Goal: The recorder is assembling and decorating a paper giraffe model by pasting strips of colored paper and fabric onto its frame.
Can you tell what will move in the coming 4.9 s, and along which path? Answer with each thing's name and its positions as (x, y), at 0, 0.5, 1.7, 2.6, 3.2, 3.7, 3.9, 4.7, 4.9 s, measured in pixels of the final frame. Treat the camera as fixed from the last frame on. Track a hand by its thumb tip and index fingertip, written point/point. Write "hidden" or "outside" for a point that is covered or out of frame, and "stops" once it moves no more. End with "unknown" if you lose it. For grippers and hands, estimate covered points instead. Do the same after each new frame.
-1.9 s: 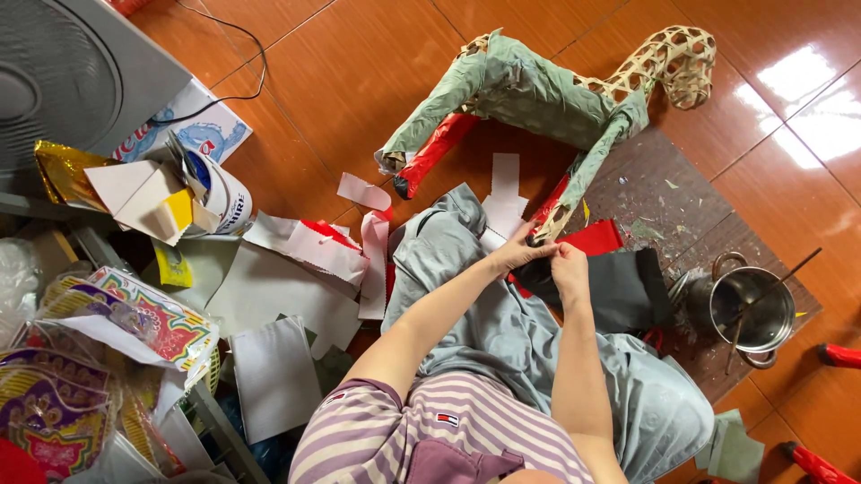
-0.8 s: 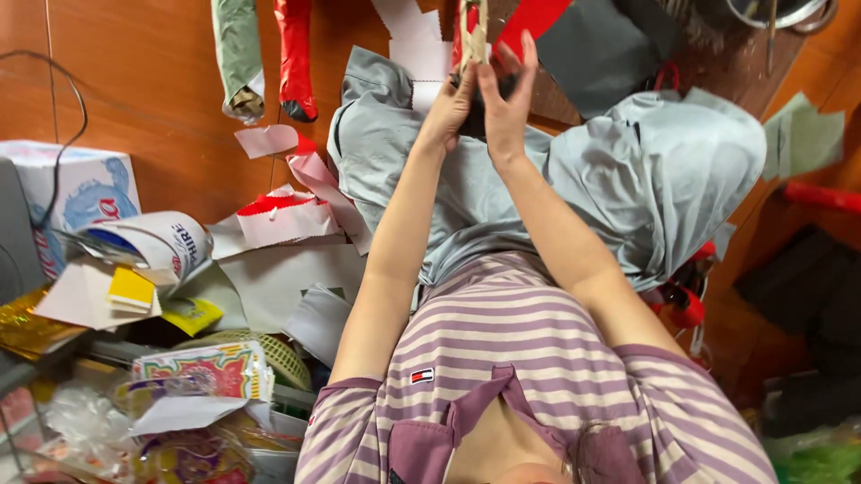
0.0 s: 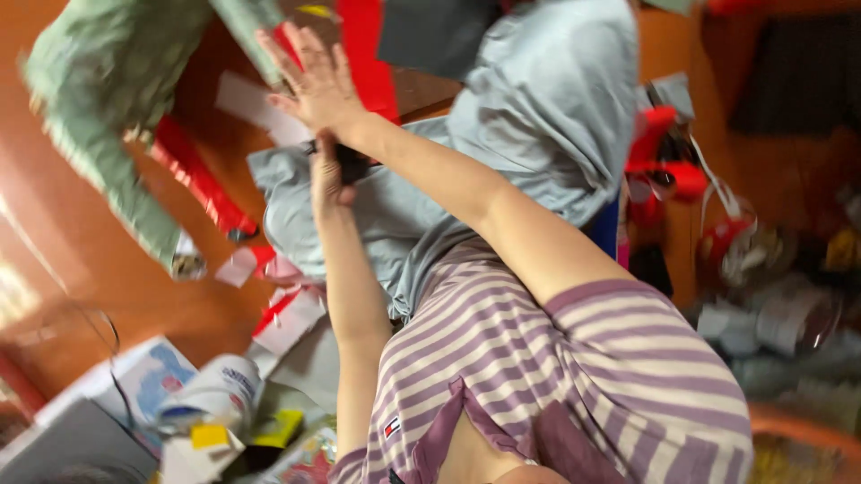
paper giraffe model: (121, 54) (173, 2) (125, 7) (305, 35) (305, 35) (305, 35) (305, 35) (302, 36) (310, 30)
small black paper piece: (348, 161) (399, 114) (310, 130) (203, 169) (203, 169) (203, 169) (203, 169) (336, 143) (365, 142)
long red paper strip: (655, 148) (655, 148) (655, 148) (440, 34) (445, 34) (449, 29) (438, 11) (463, 24) (473, 22)
left hand: (320, 129)/(340, 120) (336, 130)/(337, 139) (366, 128)/(328, 112) (328, 137)/(348, 118) (349, 118)/(357, 121) (349, 120)/(360, 122) (358, 115)/(367, 115) (382, 100)/(355, 92) (383, 101)/(353, 86)

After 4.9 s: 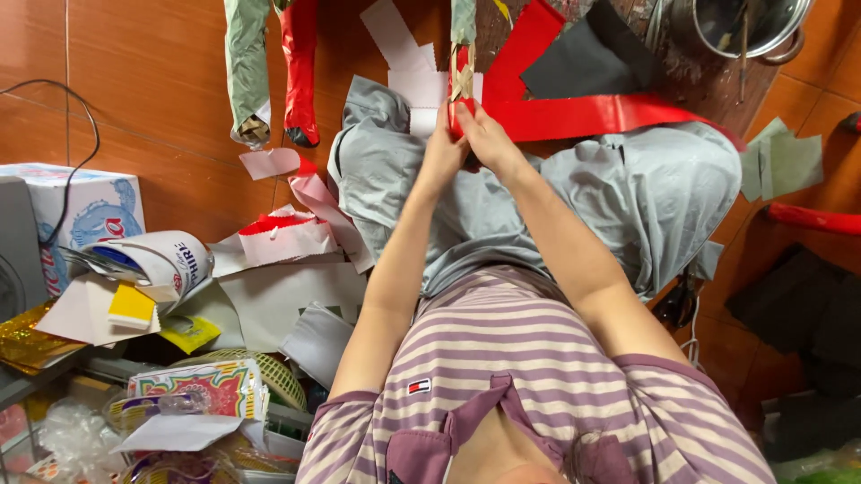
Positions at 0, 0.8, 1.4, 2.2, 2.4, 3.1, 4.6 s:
paper giraffe model: (463, 34) (462, 28) (457, 18) (461, 1) outside outside outside
long red paper strip: (585, 116) (387, 74) (504, 70) (421, 101) (412, 96) (493, 49) outside
left hand: (473, 126)/(455, 96) (378, 45)/(332, 18) (472, 101)/(457, 85) (475, 122)/(444, 82) (481, 125)/(431, 74) (466, 49)/(451, 18) (508, 4)/outside
right hand: (463, 101)/(459, 95) (447, 112)/(465, 73) (486, 90)/(479, 93) (459, 67)/(444, 82) (460, 66)/(446, 75) (487, 66)/(477, 71) (464, 62)/(473, 51)

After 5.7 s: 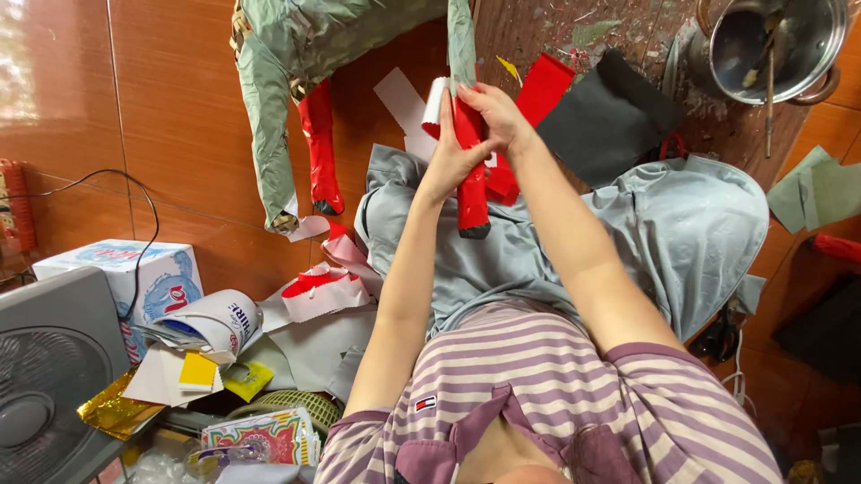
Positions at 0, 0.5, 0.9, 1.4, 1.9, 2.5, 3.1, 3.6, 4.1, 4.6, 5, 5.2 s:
paper giraffe model: (350, 24) (351, 23) (356, 11) (364, 3) (347, 22) (338, 42) (336, 27) (336, 27) (336, 27) (336, 27) (333, 11) outside
long red paper strip: (467, 141) (468, 154) (473, 96) (478, 112) (461, 140) (458, 158) (460, 139) (463, 138) (454, 136) (460, 129) (461, 108) (462, 113)
wooden glue brush: (770, 94) (770, 94) (770, 94) (770, 94) (770, 94) (755, 79) (509, 99) (475, 96) (732, 61) (785, 98) stops
left hand: (494, 142)/(447, 88) (466, 56)/outside (480, 81)/(462, 66) (483, 98)/(437, 48) (444, 77)/(427, 43) (444, 73)/(443, 42) (422, 68)/(426, 44) (442, 97)/(423, 41) (439, 79)/(405, 26) (409, 63)/(423, 25) (469, 82)/(429, 51) (469, 87)/(440, 61)
right hand: (460, 87)/(451, 93) (463, 82)/(482, 61) (497, 74)/(491, 91) (465, 62)/(465, 39) (678, 72)/(680, 61) (750, 113)/(751, 113) (551, 145)/(544, 126) (516, 130)/(509, 118) (714, 99)/(708, 89) (471, 73)/(480, 69) (474, 39)/(472, 55) (475, 34)/(471, 49)

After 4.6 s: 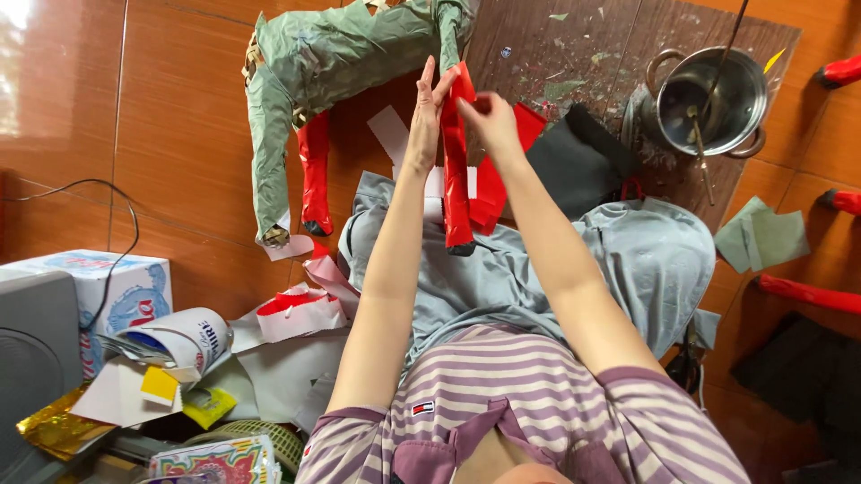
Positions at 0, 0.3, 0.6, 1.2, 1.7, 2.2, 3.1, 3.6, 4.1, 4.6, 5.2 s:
paper giraffe model: (352, 54) (348, 42) (346, 33) (347, 34) (355, 15) (368, 25) (368, 25) (368, 25) (368, 25) (368, 25) (365, 60)
small black paper piece: (461, 249) (461, 249) (461, 249) (461, 249) (461, 249) (461, 249) (461, 249) (461, 249) (461, 249) (461, 249) (489, 255)
long red paper strip: (455, 151) (455, 134) (455, 140) (454, 143) (467, 142) (476, 155) stops
left hand: (418, 84)/(430, 58) (466, 109)/(431, 82) (466, 112)/(440, 92) (423, 123)/(405, 112) (448, 156)/(416, 126) (449, 166)/(417, 137) (456, 173)/(424, 145) (456, 168)/(425, 142) (453, 170)/(425, 141) (458, 164)/(426, 135) (359, 200)/(360, 192)
right hand: (467, 102)/(474, 101) (471, 76)/(468, 90) (470, 74)/(466, 86) (476, 75)/(465, 74) (482, 26)/(457, 53) outside outside outside outside outside (492, 214)/(481, 210)

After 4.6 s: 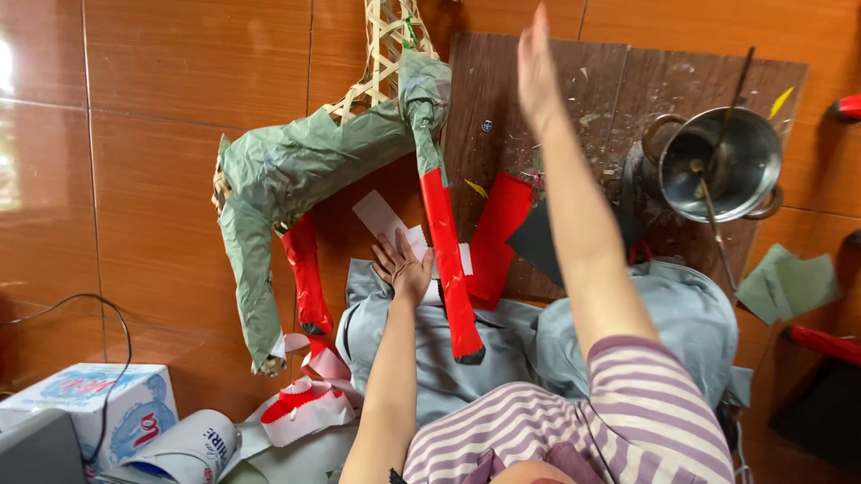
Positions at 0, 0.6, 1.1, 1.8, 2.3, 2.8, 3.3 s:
paper giraffe model: (320, 155) (318, 201) (312, 252) (418, 289) stops
small black paper piece: (471, 356) (463, 377) (486, 373) (524, 349) stops
long red paper strip: (448, 255) (441, 279) (455, 316) (506, 376) stops
large black paper sheet: (541, 239) (541, 239) (541, 239) (541, 239) (534, 250) (477, 312) (472, 313)
left hand: (432, 251)/(397, 229) (335, 319)/(335, 308) (271, 347)/(276, 331) (409, 348)/(412, 329) (479, 439)/(488, 426) (469, 317)/(472, 307) (431, 338)/(444, 324)
right hand: (520, 38)/(543, 10) (463, 333)/(452, 324) (516, 323)/(500, 311) (555, 291)/(563, 266) (532, 281)/(536, 281) (474, 359)/(476, 352) (500, 303)/(503, 294)

